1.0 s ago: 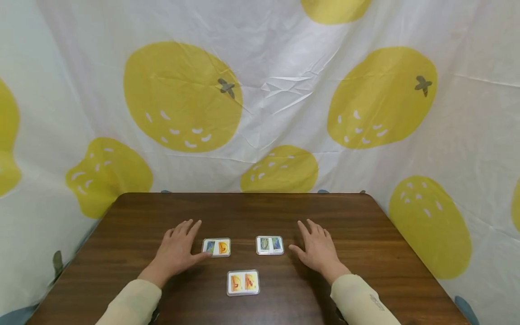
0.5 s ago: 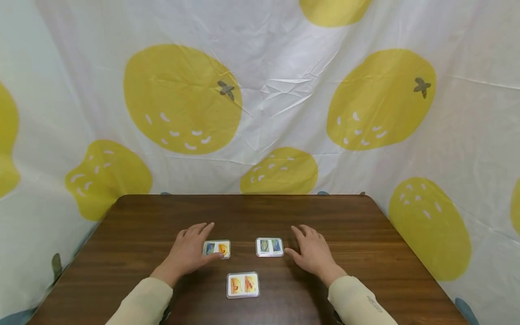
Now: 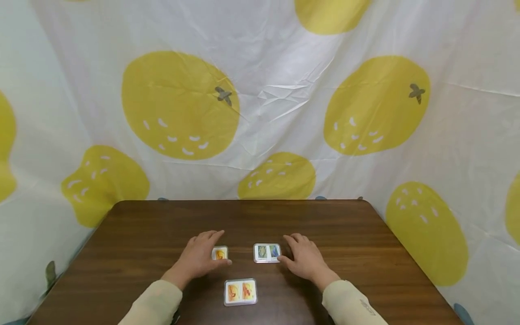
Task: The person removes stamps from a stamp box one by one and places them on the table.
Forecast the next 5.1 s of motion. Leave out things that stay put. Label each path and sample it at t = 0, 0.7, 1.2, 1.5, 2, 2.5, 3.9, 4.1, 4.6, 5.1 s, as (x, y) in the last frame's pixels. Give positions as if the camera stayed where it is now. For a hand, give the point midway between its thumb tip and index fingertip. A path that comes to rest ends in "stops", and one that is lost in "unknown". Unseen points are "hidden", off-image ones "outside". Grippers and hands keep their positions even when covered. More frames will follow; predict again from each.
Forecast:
left hand: (232, 241) (247, 242) (255, 242) (259, 243) (260, 246) (261, 249) stops

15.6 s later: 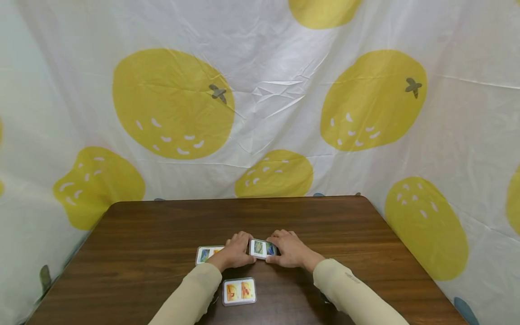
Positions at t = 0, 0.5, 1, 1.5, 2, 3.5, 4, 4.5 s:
clear plastic box lid: (263, 248) (264, 249) (265, 248) (264, 249) (264, 249) (264, 249) (265, 249) (277, 246)
right hand: (268, 245) (270, 246) (270, 245) (269, 245) (270, 246) (271, 245) (272, 245) (284, 241)

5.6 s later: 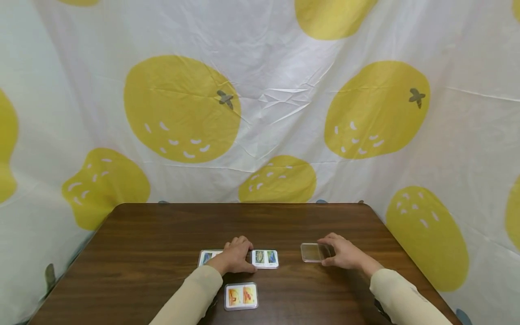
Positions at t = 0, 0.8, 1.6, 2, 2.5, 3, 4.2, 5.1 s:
clear plastic box lid: (314, 253) (320, 257) stops
right hand: (319, 247) (322, 248) (299, 231) (286, 230) (283, 233) (279, 236) (276, 247) (276, 248)

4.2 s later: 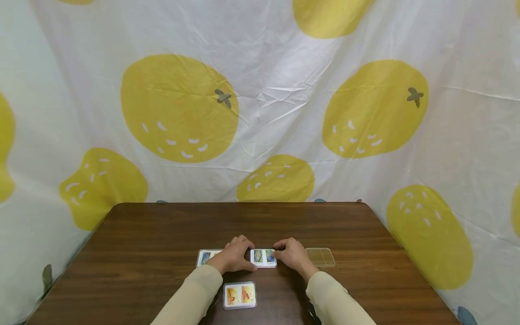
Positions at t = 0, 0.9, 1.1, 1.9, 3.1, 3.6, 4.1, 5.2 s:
blue-green postage stamp: (270, 256) (270, 256) (271, 256) (270, 255) (272, 256) (272, 254) (273, 259) (281, 284)
right hand: (274, 245) (274, 247) (275, 246) (275, 245) (278, 246) (278, 244) (279, 248) (285, 270)

